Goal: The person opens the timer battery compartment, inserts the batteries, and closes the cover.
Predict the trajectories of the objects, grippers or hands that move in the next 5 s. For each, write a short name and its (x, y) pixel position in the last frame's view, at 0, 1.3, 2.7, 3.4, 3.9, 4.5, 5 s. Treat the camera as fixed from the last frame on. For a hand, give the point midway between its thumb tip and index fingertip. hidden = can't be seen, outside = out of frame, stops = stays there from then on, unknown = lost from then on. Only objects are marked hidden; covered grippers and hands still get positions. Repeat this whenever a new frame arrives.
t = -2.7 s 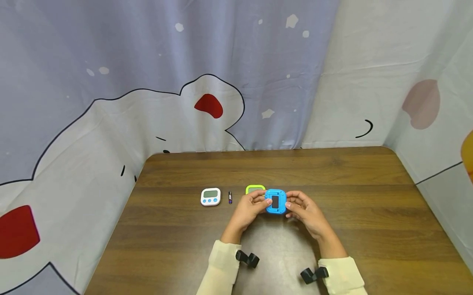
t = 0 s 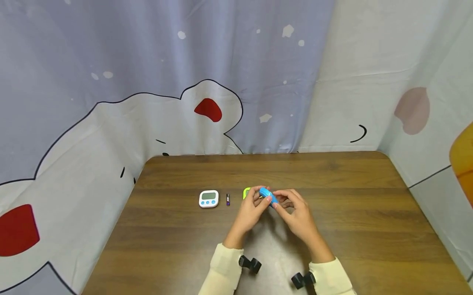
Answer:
blue digital timer: (268, 196) (281, 203) (300, 199) stops
left hand: (266, 191) (269, 198) (246, 199) (241, 193) (240, 193) (229, 192) (230, 194)
right hand: (271, 197) (274, 202) (294, 196) (297, 195) (292, 193) (276, 191) (255, 193)

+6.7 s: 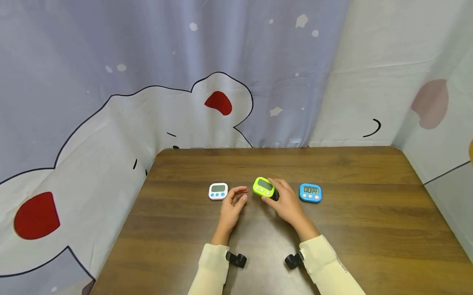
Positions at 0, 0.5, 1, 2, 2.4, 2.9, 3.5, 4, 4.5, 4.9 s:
green digital timer: (264, 188) (264, 189) (264, 191) (262, 194) (262, 195) (261, 198) (260, 200) (263, 204) stops
green battery cover: hidden hidden hidden (269, 193) (269, 195) (268, 197) (268, 199) (270, 202) stops
left hand: (244, 192) (246, 192) (248, 193) (250, 192) (251, 193) (252, 193) (252, 194) (255, 197) stops
right hand: (262, 187) (262, 189) (263, 192) (264, 194) (265, 195) (264, 196) (263, 200) stops

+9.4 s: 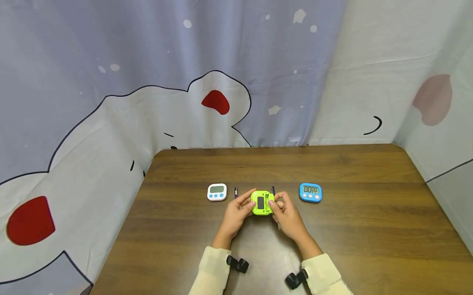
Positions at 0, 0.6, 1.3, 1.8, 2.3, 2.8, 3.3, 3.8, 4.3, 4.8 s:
green battery cover: (271, 202) (271, 203) (274, 206) (273, 219) stops
right hand: (268, 200) (269, 200) (273, 204) (272, 216) (273, 216) (274, 216) (273, 214) (271, 202) (270, 194) (269, 191)

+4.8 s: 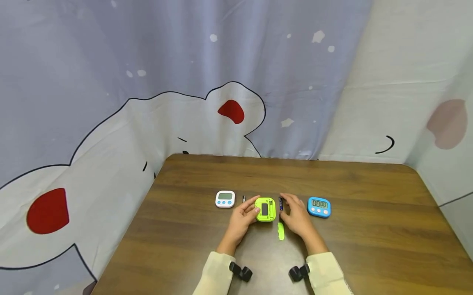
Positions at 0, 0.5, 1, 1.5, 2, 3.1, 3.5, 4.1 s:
small dark battery: (281, 204) (281, 205) (281, 206) (281, 203) (274, 208) (271, 211) stops
right hand: (277, 201) (277, 202) (277, 205) (277, 203) (271, 206) (267, 211) (268, 209) (269, 207)

